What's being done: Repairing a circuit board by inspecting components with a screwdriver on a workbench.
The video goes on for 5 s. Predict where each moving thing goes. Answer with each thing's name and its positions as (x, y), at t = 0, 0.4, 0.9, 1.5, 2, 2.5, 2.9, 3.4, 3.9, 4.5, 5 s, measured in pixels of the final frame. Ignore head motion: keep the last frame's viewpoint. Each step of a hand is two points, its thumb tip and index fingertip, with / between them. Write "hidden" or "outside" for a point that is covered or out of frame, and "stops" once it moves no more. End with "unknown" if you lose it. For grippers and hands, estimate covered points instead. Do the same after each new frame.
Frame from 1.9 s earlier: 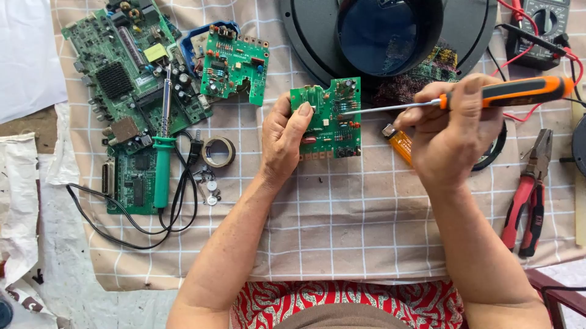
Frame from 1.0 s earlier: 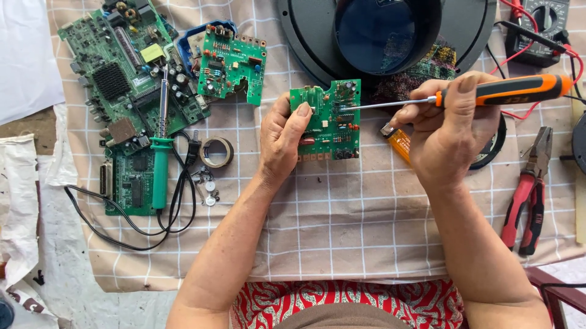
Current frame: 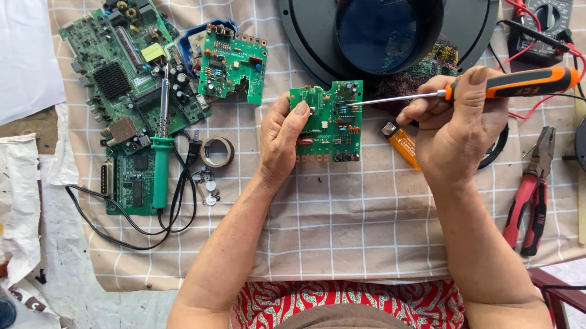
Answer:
orange and black screwdriver: (457, 90) (453, 92) (450, 94) (439, 94) (457, 92) (453, 92) (450, 87) (456, 87) (457, 85) (456, 88) (442, 93)
left hand: (304, 106)/(312, 111) (305, 108)/(316, 108) (303, 106)/(312, 108) (299, 105)/(312, 102) (296, 102)/(309, 100) (296, 103)/(309, 102) (299, 106)/(313, 105) (297, 103)/(311, 99) (301, 106)/(311, 108) (296, 101)/(308, 99) (295, 100)/(307, 99)
right hand: (479, 73)/(464, 81) (475, 72)/(460, 81) (472, 75)/(463, 82) (454, 76)/(445, 86) (477, 73)/(464, 84) (473, 74)/(462, 81) (471, 66)/(453, 81) (480, 73)/(460, 86) (482, 67)/(458, 83) (481, 71)/(455, 86) (459, 75)/(446, 90)

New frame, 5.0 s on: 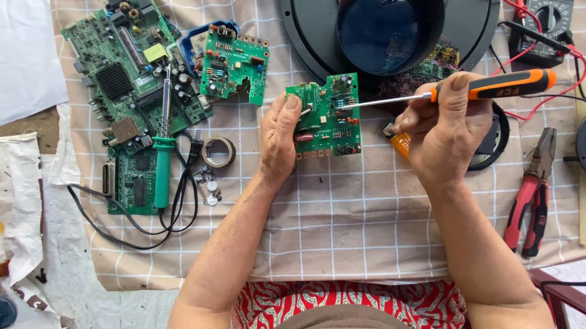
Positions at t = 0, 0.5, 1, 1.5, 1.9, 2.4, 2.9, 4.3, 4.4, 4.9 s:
small green notched circuit board: (324, 117) (324, 111) (324, 111) (321, 103) (321, 101) (326, 96) (326, 96) (335, 116) (337, 118) (343, 121)
orange and black screwdriver: (442, 93) (442, 98) (419, 106) (422, 108) (417, 107) (410, 104) (420, 99) (409, 105) (402, 107) (404, 106)
left hand: (296, 100)/(308, 99) (288, 103)/(288, 89) (289, 101)/(285, 90) (288, 97)/(297, 105) (289, 98)/(303, 90) (299, 100)/(304, 87) (299, 99)/(305, 85) (301, 101)/(320, 101) (303, 101)/(324, 99) (334, 124)/(336, 96)
right hand: (460, 76)/(446, 90) (463, 82)/(444, 98) (431, 92)/(423, 102) (435, 93)/(429, 102) (429, 92)/(419, 104) (422, 90)/(412, 104) (431, 81)/(420, 96) (422, 90)/(411, 102) (414, 93)/(402, 103) (415, 90)/(404, 99)

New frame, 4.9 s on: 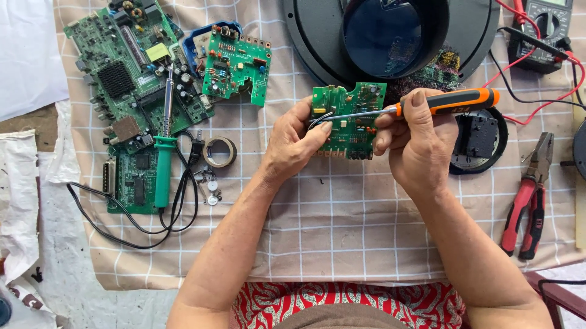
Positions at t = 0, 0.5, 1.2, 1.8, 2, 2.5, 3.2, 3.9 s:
small green notched circuit board: (345, 122) (342, 120) (341, 125) (334, 119) (333, 119) (326, 110) (328, 121) (329, 120)
orange and black screwdriver: (407, 108) (429, 104) (419, 105) (447, 105) (442, 106) (432, 127) (438, 114) (440, 76)
left hand: (336, 125)/(339, 97) (328, 123)/(333, 97) (326, 121)/(331, 99) (320, 114)/(324, 98) (319, 114)/(324, 96) (315, 111)/(318, 92) (316, 114)/(321, 103) (314, 114)/(321, 101)
right hand: (417, 92)/(406, 101) (444, 88)/(434, 101) (425, 92)/(419, 100) (460, 91)/(453, 102) (454, 92)/(449, 101) (435, 119)/(411, 124) (414, 105)/(424, 101) (422, 74)/(446, 53)

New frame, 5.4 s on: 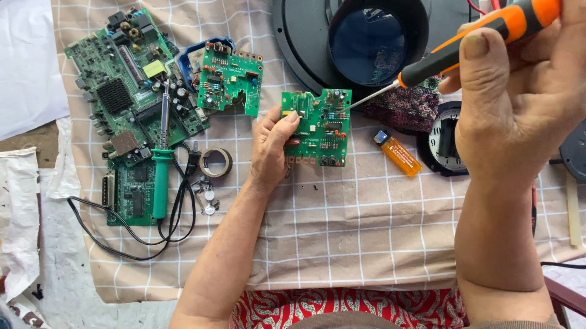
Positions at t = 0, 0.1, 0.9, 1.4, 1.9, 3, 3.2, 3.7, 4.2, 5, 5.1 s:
orange and black screwdriver: (419, 72) (422, 70) (427, 62) (437, 67) (432, 67) (412, 98) (420, 94) (427, 85) (416, 95) (428, 81) (427, 72)
right hand: (481, 31)/outside (483, 30)/(494, 33) (465, 22)/(504, 20) (484, 31)/(496, 30) (477, 30)/(490, 31) (425, 101)/(491, 48) (428, 81)/(446, 68) (445, 59)/(472, 55) (417, 83)/(461, 62) (433, 62)/(469, 48) (417, 55)/(447, 48)

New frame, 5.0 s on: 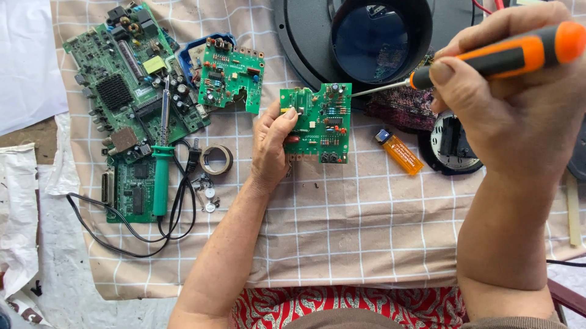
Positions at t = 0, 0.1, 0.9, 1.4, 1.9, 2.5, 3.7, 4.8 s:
orange and black screwdriver: (431, 76) (430, 67) (429, 122) (465, 91) (454, 105) (454, 99) (456, 96) (460, 101)
left hand: (293, 112)/(306, 101) (295, 111)/(308, 99) (312, 109)/(318, 99) (311, 110)/(316, 100) (311, 108)/(317, 97) (311, 108)/(319, 96) (311, 105)/(319, 95) (307, 105)/(314, 94)
right hand: (437, 57)/(474, 42) (421, 50)/(452, 43) (385, 105)/(386, 110) (418, 83)/(402, 95) (386, 93)/(391, 97) (397, 89)/(397, 97) (400, 84)/(400, 92) (406, 86)/(405, 94)

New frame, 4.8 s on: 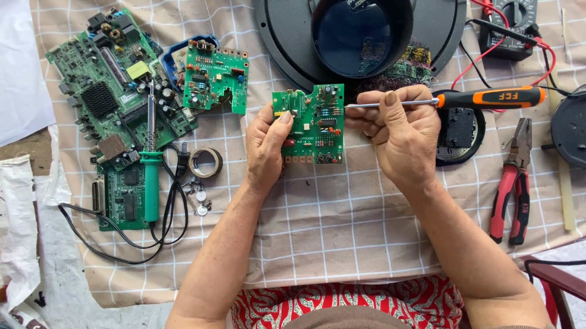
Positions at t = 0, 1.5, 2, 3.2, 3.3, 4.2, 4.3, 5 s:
orange and black screwdriver: (447, 101) (440, 103) (439, 102) (443, 102) (442, 103) (415, 110) (420, 106) (437, 104)
right hand: (392, 89)/(392, 95) (383, 93)/(383, 101) (383, 93)/(383, 102) (390, 94)/(386, 104) (385, 96)/(383, 107) (354, 107)/(356, 117) (359, 104)/(361, 115) (375, 98)/(375, 109)

